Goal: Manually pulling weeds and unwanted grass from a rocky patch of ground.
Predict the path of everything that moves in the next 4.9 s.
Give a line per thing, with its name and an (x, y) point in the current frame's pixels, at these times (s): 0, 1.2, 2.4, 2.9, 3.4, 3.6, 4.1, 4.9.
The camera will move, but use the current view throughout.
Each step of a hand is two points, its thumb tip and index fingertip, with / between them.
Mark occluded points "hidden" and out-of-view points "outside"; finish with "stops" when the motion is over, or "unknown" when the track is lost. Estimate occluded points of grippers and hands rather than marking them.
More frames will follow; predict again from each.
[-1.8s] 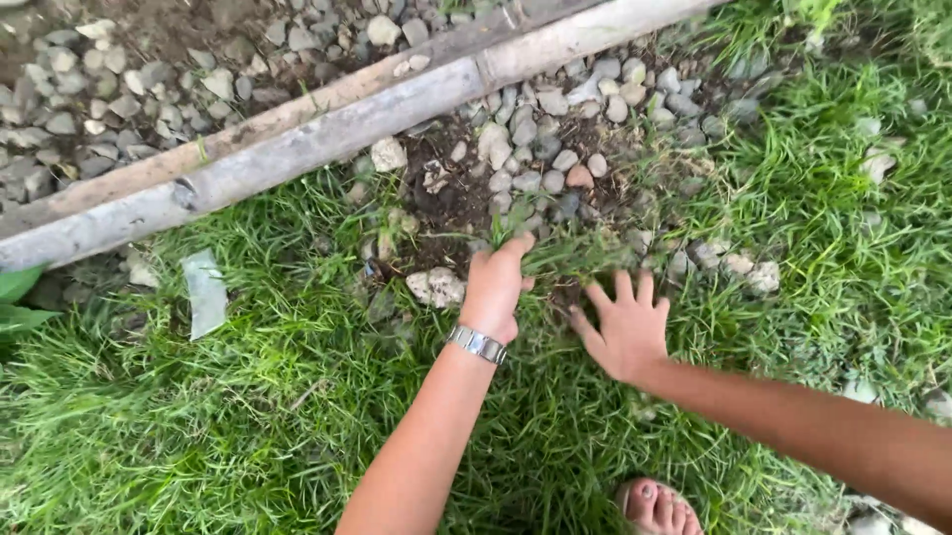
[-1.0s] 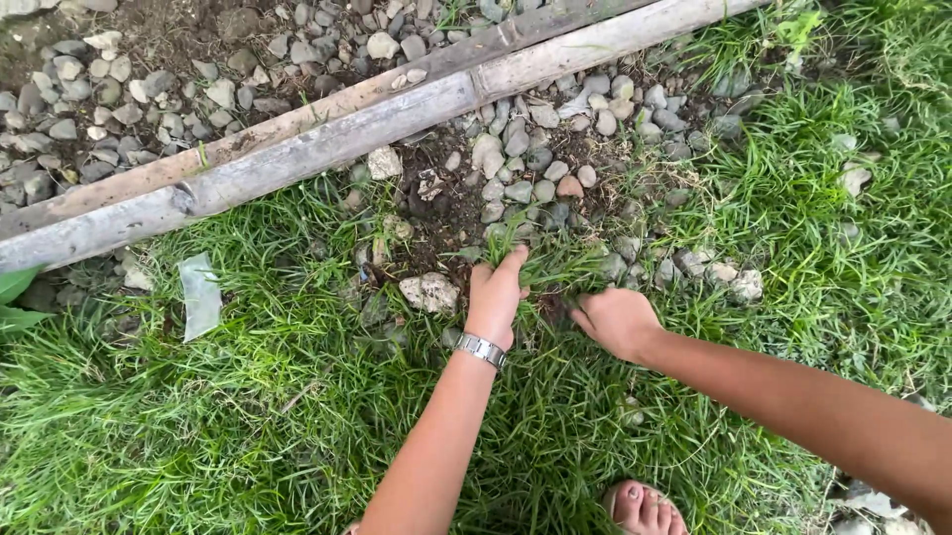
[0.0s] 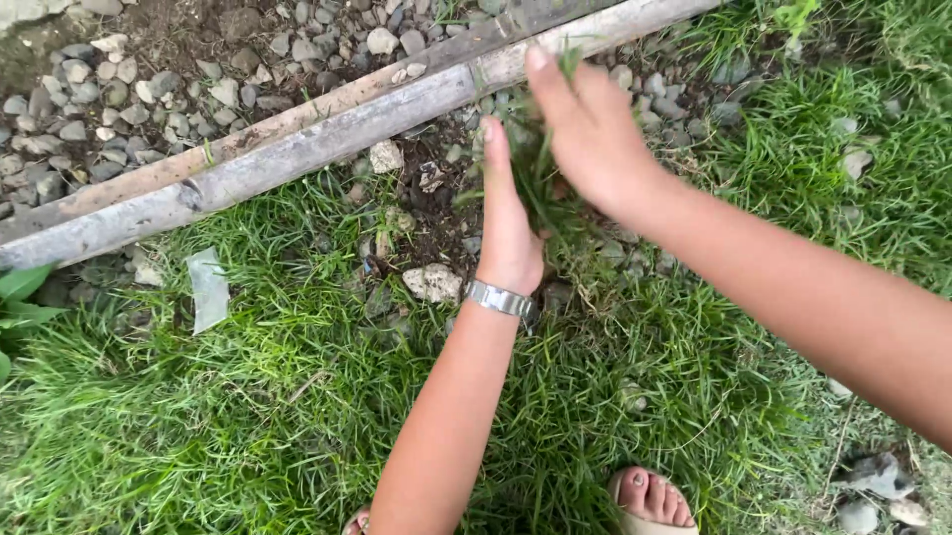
bunch of green grass: (544, 171) (618, 219) outside hidden hidden hidden hidden hidden
small tuft of weeds with soil: hidden hidden hidden hidden (639, 338) (639, 337) (616, 334) hidden
left hand: (491, 128)/(550, 123) (607, 249)/(583, 201) (525, 277)/(518, 254) (623, 310)/(564, 250) (656, 327)/(639, 356) (662, 324)/(638, 357) (643, 351)/(628, 335) (480, 189)/(475, 190)
right hand: (542, 58)/(549, 114) (594, 216)/(569, 216) unknown

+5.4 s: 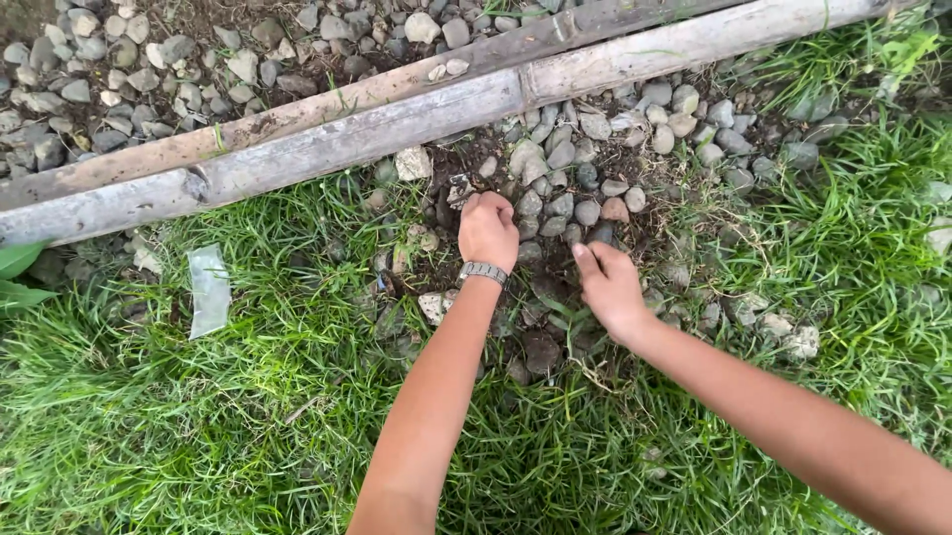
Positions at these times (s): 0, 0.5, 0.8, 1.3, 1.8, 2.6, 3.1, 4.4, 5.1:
left hand: (505, 210)/(506, 211) (520, 194)/(506, 186) (510, 198)/(516, 192) (510, 239)/(516, 246) (498, 248)/(485, 266) (513, 298)/(511, 288) (492, 266)/(498, 257) (525, 272)/(529, 270) (501, 253)/(499, 250)
right hand: (577, 251)/(580, 277) (696, 228)/(712, 243) (573, 289)/(602, 271) (575, 261)/(602, 275) (583, 269)/(603, 278) (651, 336)/(676, 352) (609, 337)/(637, 349) (604, 353)/(630, 362) (597, 350)/(624, 360)

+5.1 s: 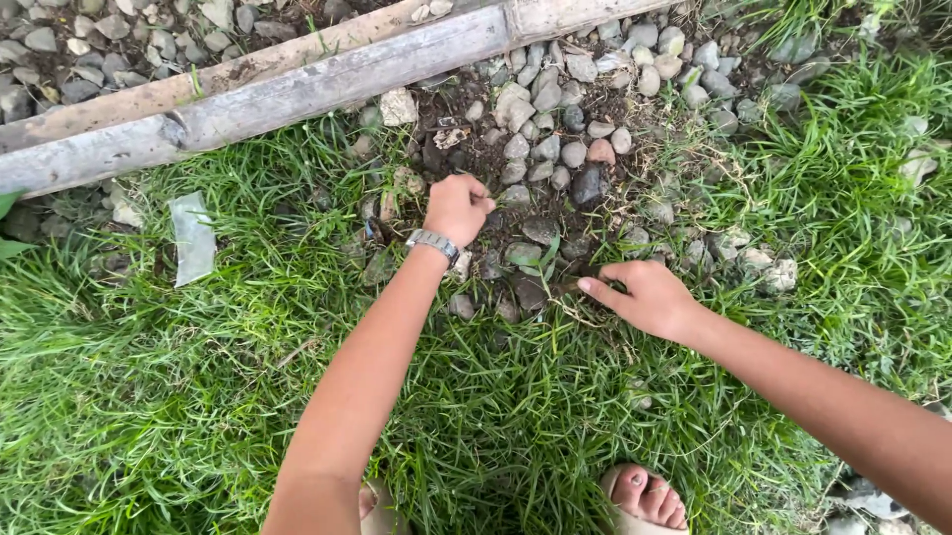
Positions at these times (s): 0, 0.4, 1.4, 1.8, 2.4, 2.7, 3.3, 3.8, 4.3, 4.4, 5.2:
left hand: (489, 201)/(486, 198) (493, 201)/(490, 198) outside outside (546, 194)/(533, 196) (625, 327)/(603, 303) (649, 312)/(626, 350) (613, 306)/(594, 333) (614, 265)/(602, 255) (630, 228)/(639, 209) (547, 151)/(556, 167)
right hand: (583, 285)/(610, 297) (587, 286)/(610, 298) (635, 170)/(638, 207) (585, 130)/(601, 161) (688, 13)/outside (596, 257)/(584, 223) (647, 203)/(635, 153) (636, 205)/(647, 210) (647, 207)/(659, 213) (661, 212)/(666, 226) (593, 255)/(578, 224)

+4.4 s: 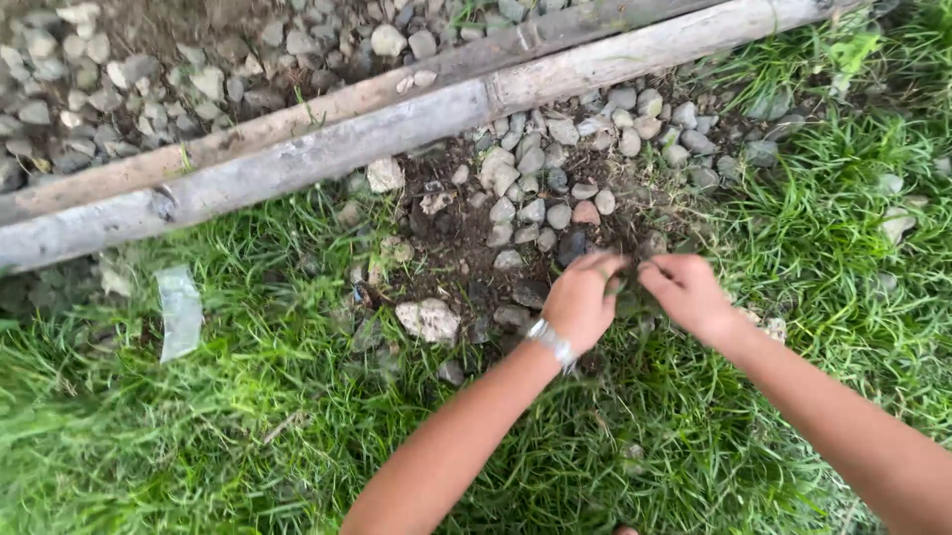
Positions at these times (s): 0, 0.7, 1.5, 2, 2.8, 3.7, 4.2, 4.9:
bunch of stringy weeds with roots: hidden hidden hidden hidden hidden hidden (553, 297) (511, 279)
left hand: (615, 287)/(622, 270) (532, 212)/(541, 226) (519, 177)/(510, 179) (543, 232)/(536, 230) (547, 230)/(540, 226) (564, 230)/(562, 240) (536, 258)/(553, 279) (503, 261)/(510, 292)
right hand: (644, 268)/(649, 280) (581, 320)/(565, 291) (621, 217)/(620, 194) (618, 213)/(616, 195) (622, 204)/(622, 197) (632, 294)/(635, 302) (568, 341)/(558, 326) (612, 247)/(613, 243)

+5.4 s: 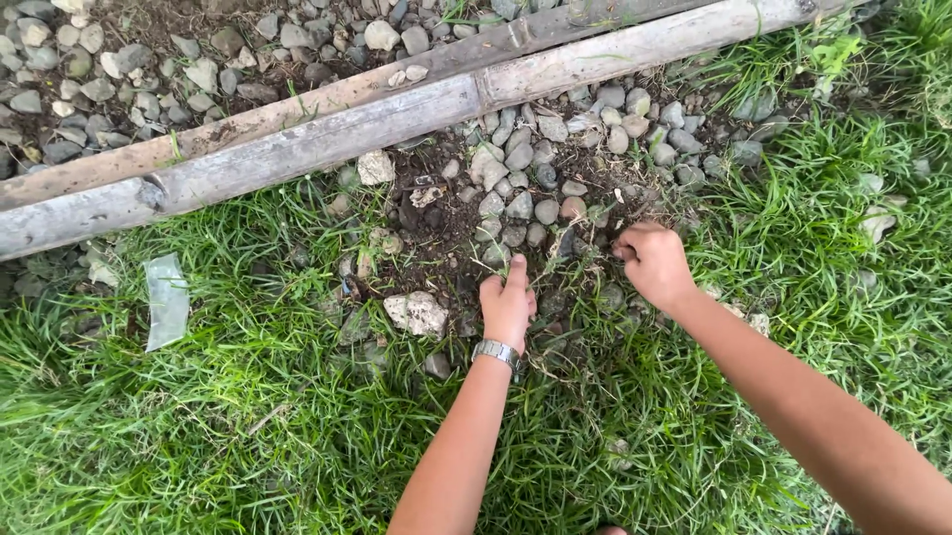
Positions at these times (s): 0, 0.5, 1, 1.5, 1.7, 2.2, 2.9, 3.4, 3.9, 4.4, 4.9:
bunch of stringy weeds with roots: (530, 270) (532, 267) (535, 268) (537, 271) (531, 268) (547, 276) (597, 296) (602, 325) stops
left hand: (518, 256)/(518, 287) (524, 254)/(526, 281) (527, 254)/(530, 278) (530, 257)/(532, 282) (534, 260)/(538, 280) (559, 266)/(547, 278) (574, 316)/(575, 303) (588, 321)/(572, 319) stops
right hand: (629, 249)/(622, 250) (654, 195)/(643, 173) (660, 204)/(631, 162) (668, 193)/(662, 175) (657, 189)/(660, 178) (661, 238)/(649, 232) (622, 264)/(618, 225) (675, 212)/(687, 186) (690, 217)/(694, 211) (674, 222)/(689, 226) (682, 209)/(692, 216)

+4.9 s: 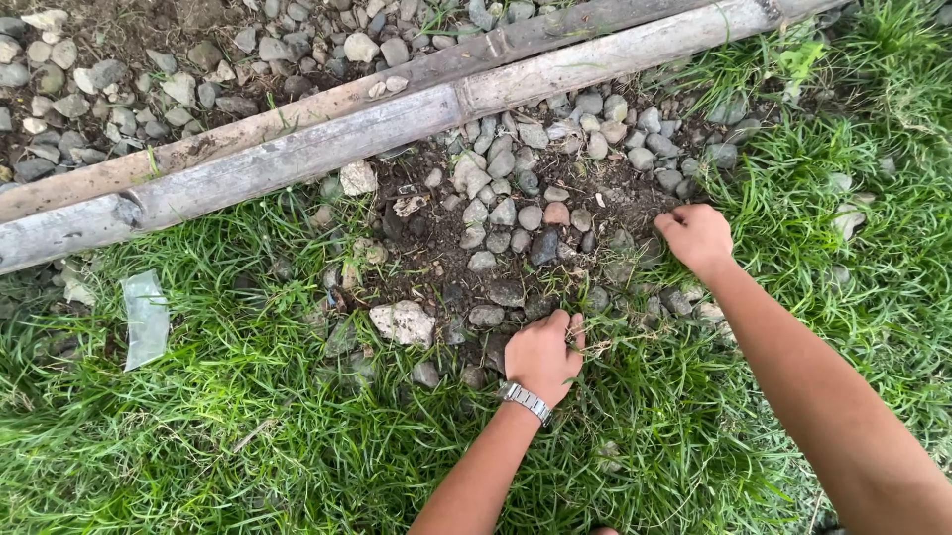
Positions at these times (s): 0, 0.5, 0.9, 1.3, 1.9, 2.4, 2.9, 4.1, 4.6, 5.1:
bunch of stringy weeds with roots: (586, 340) (593, 332) (587, 342) (586, 340) (586, 334) (583, 331) (590, 306) (486, 294) (544, 272) (458, 309)
left hand: (577, 328)/(563, 334) (572, 335)/(562, 333) (574, 334)/(561, 333) (573, 329)/(559, 331) (574, 331)/(562, 329) (574, 321)/(561, 324) (573, 310)/(561, 318) (500, 268)/(487, 288) (527, 265)/(520, 264) (476, 305)/(472, 327)
right hand: (660, 219)/(670, 225) (642, 283)/(644, 290) (607, 291)/(572, 247) (602, 277)/(601, 249) (598, 270)/(618, 269) (600, 257)/(616, 256) (640, 259)/(640, 273) (567, 279)/(567, 262) (580, 292)/(588, 296) (531, 279)/(522, 271)

